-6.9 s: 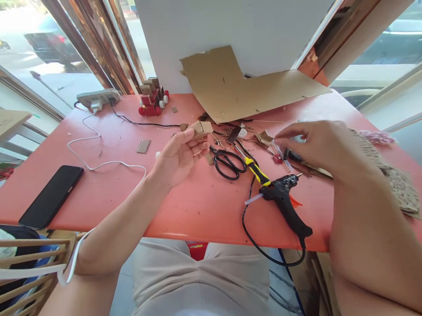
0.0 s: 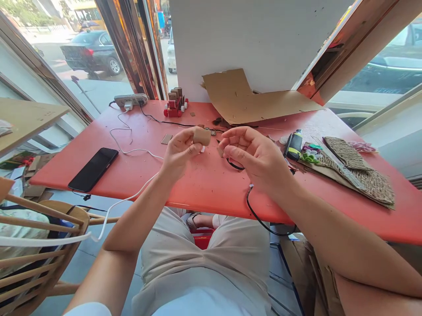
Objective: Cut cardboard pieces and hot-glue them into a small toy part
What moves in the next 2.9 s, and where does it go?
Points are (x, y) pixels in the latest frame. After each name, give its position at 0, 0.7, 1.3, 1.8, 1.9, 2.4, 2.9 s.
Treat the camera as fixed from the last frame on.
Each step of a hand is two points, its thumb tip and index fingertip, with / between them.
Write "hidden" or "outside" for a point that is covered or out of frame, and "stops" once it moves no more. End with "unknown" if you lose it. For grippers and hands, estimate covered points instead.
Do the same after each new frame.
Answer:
small cardboard box piece: (202, 136) (214, 150) (213, 154) (211, 159) (208, 160) (212, 160) (217, 157)
left hand: (206, 140)/(198, 135) (201, 147)/(198, 132) (214, 160)/(210, 151) (217, 170)/(208, 155) (214, 167)/(206, 156) (211, 165)/(210, 156) (194, 170)/(196, 167)
right hand: (214, 148)/(220, 140) (213, 161)/(220, 143) (212, 162)/(211, 153) (210, 163)/(211, 158) (207, 168)/(207, 161) (207, 164)/(207, 153) (215, 159)/(210, 150)

